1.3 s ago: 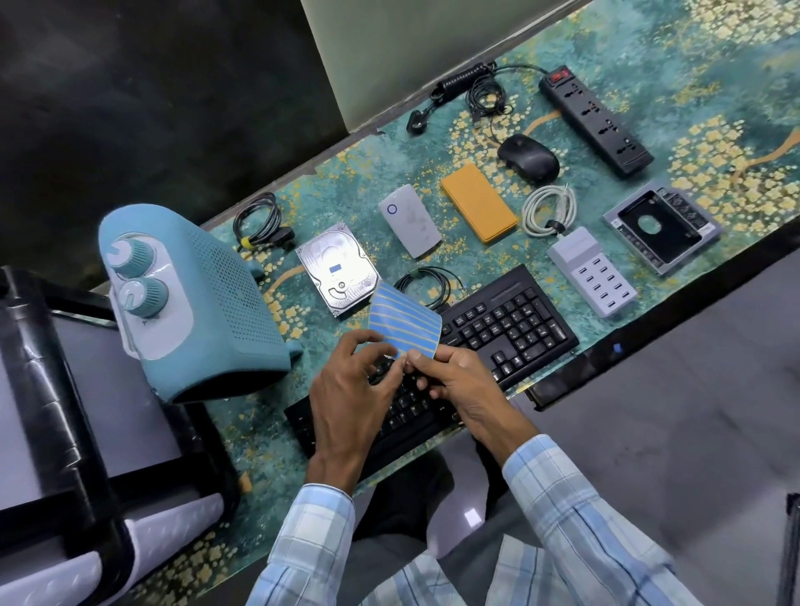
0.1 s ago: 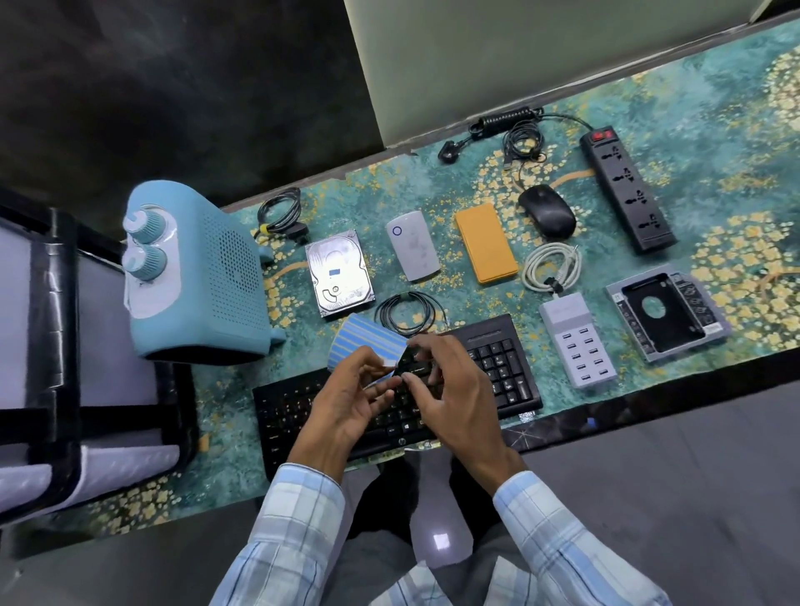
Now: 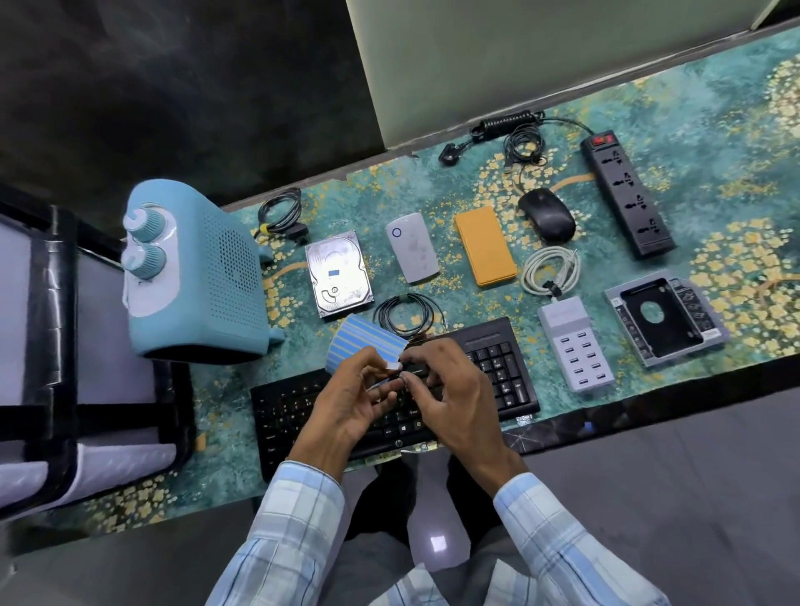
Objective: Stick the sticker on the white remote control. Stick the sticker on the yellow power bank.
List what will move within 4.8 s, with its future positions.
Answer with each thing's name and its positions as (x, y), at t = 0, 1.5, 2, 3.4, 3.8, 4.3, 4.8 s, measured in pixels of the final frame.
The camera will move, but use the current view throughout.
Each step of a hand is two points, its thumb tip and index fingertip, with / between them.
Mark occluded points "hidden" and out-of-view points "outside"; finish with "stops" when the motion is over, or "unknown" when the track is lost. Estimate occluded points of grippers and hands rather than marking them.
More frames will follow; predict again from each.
blue striped sticker sheet: (365, 344) (365, 354) (365, 354) (375, 360) (392, 367) (408, 355) (412, 349)
small blue sticker: (394, 366) (409, 236) hidden (408, 232) stops
left hand: (387, 367)/(387, 367) (365, 409)/(379, 413) (367, 411)/(381, 413) (355, 355)/(342, 329) (371, 359)/(361, 349) (385, 366)/(371, 348) (402, 383)/(398, 373)
right hand: (408, 373)/(406, 354) (413, 234)/(414, 242) (409, 234)/(433, 230) (420, 395)/(427, 401) (418, 393)/(418, 404) (417, 387)/(415, 388) (412, 381)/(406, 382)

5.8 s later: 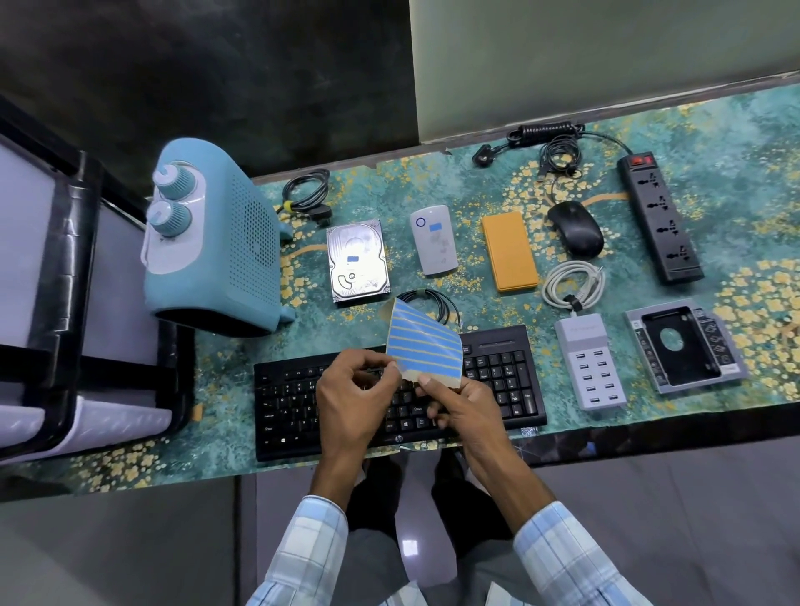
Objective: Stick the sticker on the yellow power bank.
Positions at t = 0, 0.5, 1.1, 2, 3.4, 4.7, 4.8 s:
blue striped sticker sheet: (422, 345) (388, 352) (382, 362) stops
small blue sticker: (395, 364) (430, 371) (488, 378) (557, 254) (520, 241) hidden hidden
left hand: (392, 364)/(393, 363) (422, 371)/(427, 372) (445, 386)/(447, 400) (530, 279)/(500, 272) (520, 273)/(509, 245) (517, 280)/(509, 253) (516, 281)/(510, 253)
right hand: (422, 378)/(421, 387) (439, 383)/(444, 357) (497, 379)/(499, 381) (562, 253)/(565, 256) (529, 242)/(526, 245) (509, 242)/(543, 232) (509, 242)/(543, 228)

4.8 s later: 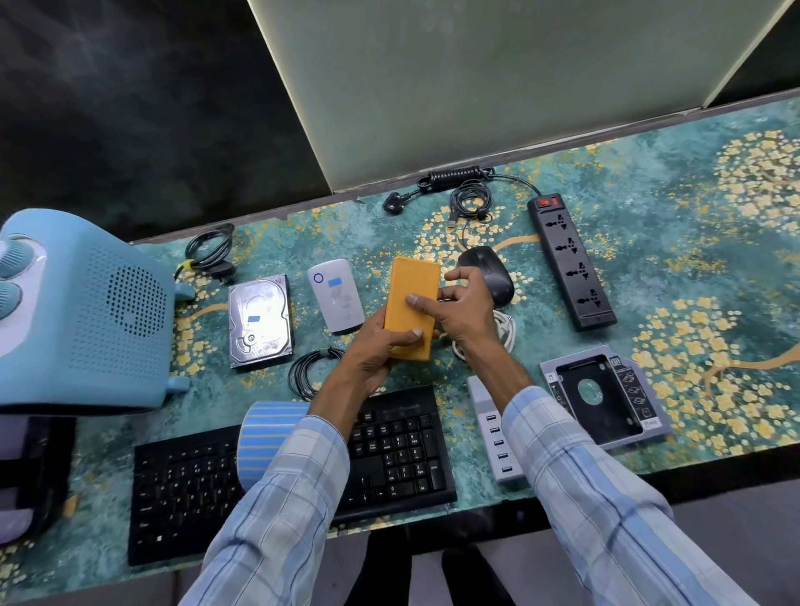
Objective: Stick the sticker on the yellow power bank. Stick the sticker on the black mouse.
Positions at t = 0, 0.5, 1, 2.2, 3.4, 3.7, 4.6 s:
blue striped sticker sheet: (268, 437) (268, 437) (268, 437) (288, 446) (329, 386) (332, 382) (354, 389)
yellow power bank: (412, 307) (411, 293) (419, 285) (410, 285) stops
small blue sticker: hidden hidden hidden hidden hidden (304, 415) (330, 387)
left hand: (422, 337)/(417, 306) (393, 279)/(416, 288) (440, 282)/(387, 256) (254, 445)/(228, 418) (295, 414)/(288, 413) (308, 417)/(297, 415) (324, 383)/(327, 392)
right hand: (408, 297)/(448, 279) (449, 278)/(462, 283) (477, 307)/(476, 306) (318, 483)/(317, 479) (317, 420)/(315, 422) (321, 416)/(319, 415) (340, 438)/(355, 484)

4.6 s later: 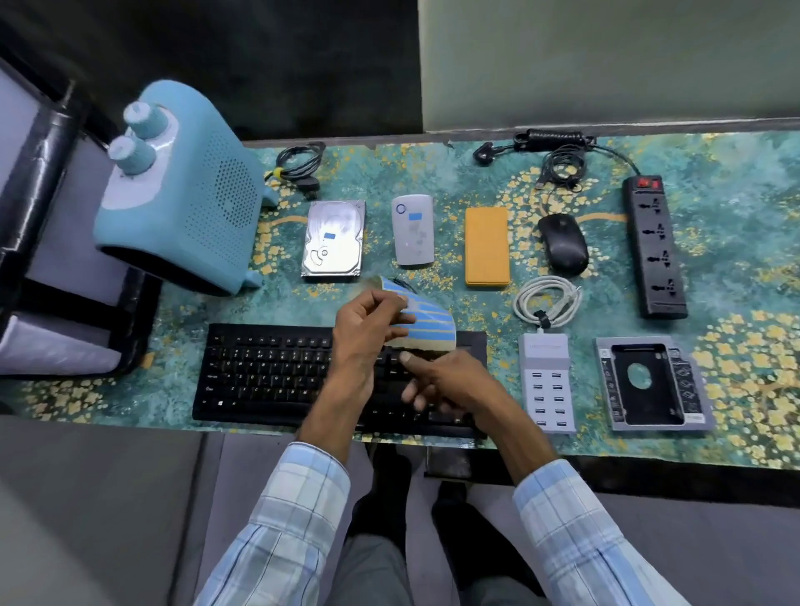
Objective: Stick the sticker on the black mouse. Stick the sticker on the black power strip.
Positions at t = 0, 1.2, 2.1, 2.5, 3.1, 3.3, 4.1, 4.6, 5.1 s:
blue striped sticker sheet: (420, 316) (429, 277) stops
black wired mouse: (564, 244) (564, 244) (559, 226) (570, 238) (563, 242) (571, 243) (575, 230) (586, 228) (597, 230)
small blue sticker: (406, 304) (603, 291) (620, 259) (579, 245) (560, 249) (560, 248) (561, 243) hidden hidden
left hand: (400, 300)/(404, 307) (563, 263)/(556, 266) (558, 215)/(564, 220) (550, 234)/(574, 238) (538, 238)/(556, 238) (540, 243)/(558, 237) (550, 226)/(570, 220) (593, 244)/(570, 201) (607, 251)/(568, 206)
right hand: (402, 352)/(408, 395) (609, 295)/(612, 296) (623, 265)/(625, 265) (582, 251)/(583, 252) (563, 255)/(569, 255) (561, 256)/(566, 257) (609, 241)/(619, 257) (632, 286)/(632, 288) (624, 296)/(625, 293)

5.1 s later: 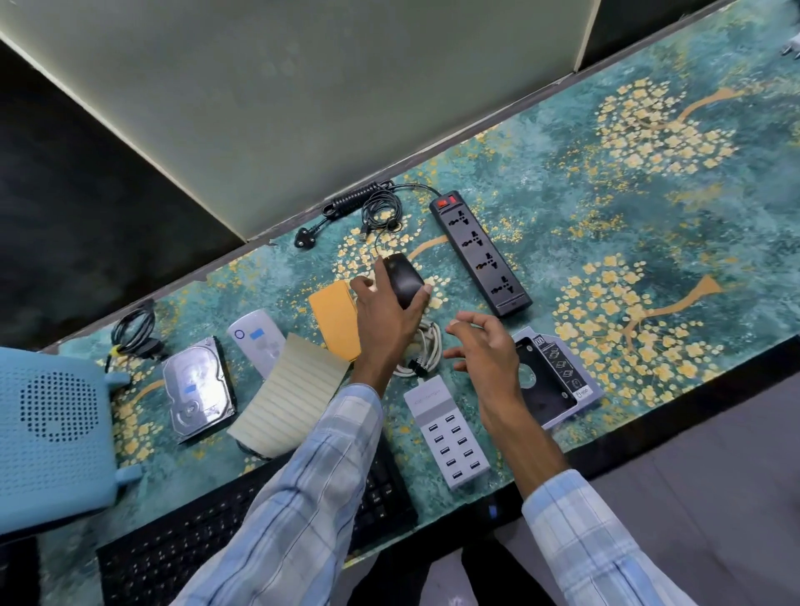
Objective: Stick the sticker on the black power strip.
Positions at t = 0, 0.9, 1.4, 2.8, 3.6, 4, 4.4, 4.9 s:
blue striped sticker sheet: (289, 396) (273, 411) (234, 411) (278, 406) (285, 402) (293, 416) stops
small blue sticker: hidden hidden hidden hidden (307, 416) (343, 402) (408, 378) (528, 306)
left hand: (428, 286)/(381, 260) (287, 441)/(263, 411) (239, 429)/(249, 419) (301, 430)/(295, 416) (301, 415)/(303, 423) (338, 396)/(341, 402) (370, 363)/(384, 378) (509, 297)/(467, 289)
right hand: (454, 324)/(457, 318) (303, 392)/(316, 396) (275, 390)/(277, 378) (310, 421)/(303, 423) (331, 435)/(335, 425) (346, 414)/(348, 394) (417, 381)/(419, 379) (537, 309)/(537, 310)

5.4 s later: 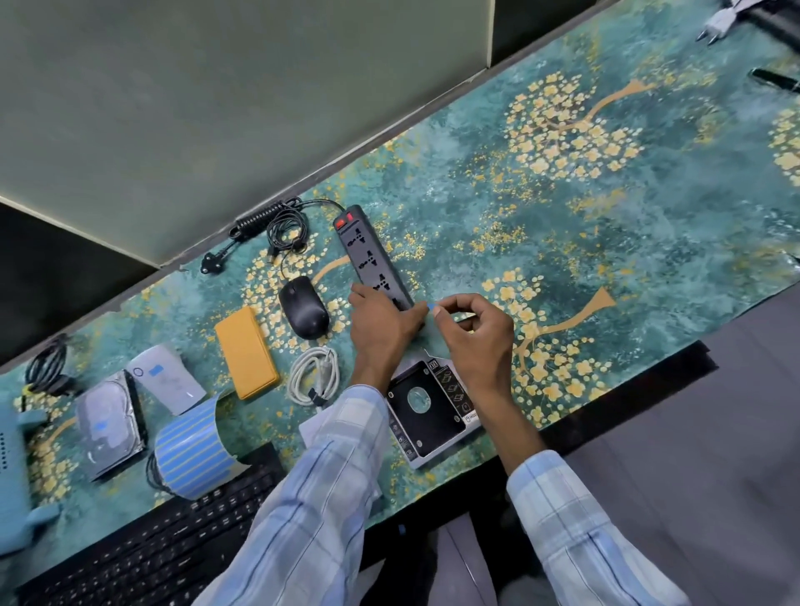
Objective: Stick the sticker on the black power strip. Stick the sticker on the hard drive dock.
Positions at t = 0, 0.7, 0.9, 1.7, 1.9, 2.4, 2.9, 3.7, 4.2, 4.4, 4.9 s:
blue striped sticker sheet: (198, 449) (198, 449) (198, 449) (198, 449) (198, 449) (198, 449) (198, 449) (198, 449) (184, 452) (180, 447) (174, 451)
black power strip: (375, 265) (364, 280) (364, 280) (363, 282) (363, 281) (361, 277) (376, 268) (380, 274) stops
small blue sticker: (434, 309) (387, 304) (382, 304) (377, 309) (377, 306) (378, 301) hidden hidden hidden hidden hidden
left hand: (430, 299)/(363, 292) (398, 331)/(394, 304) (399, 331)/(392, 305) (400, 331)/(393, 304) (398, 333)/(390, 307) (360, 296)/(375, 296) (423, 285)/(347, 271) (189, 468)/(162, 440) (192, 497)/(181, 481) (204, 489)/(201, 472) (202, 483)/(202, 479)
right hand: (438, 307)/(440, 308) (398, 302)/(392, 304) (392, 302)/(386, 304) (379, 296)/(405, 277) (369, 303)/(403, 267) (404, 278)/(423, 273) (431, 304)/(438, 296) (248, 454)/(251, 439) (220, 469)/(231, 476) (214, 468)/(218, 475) (221, 467)/(216, 474)

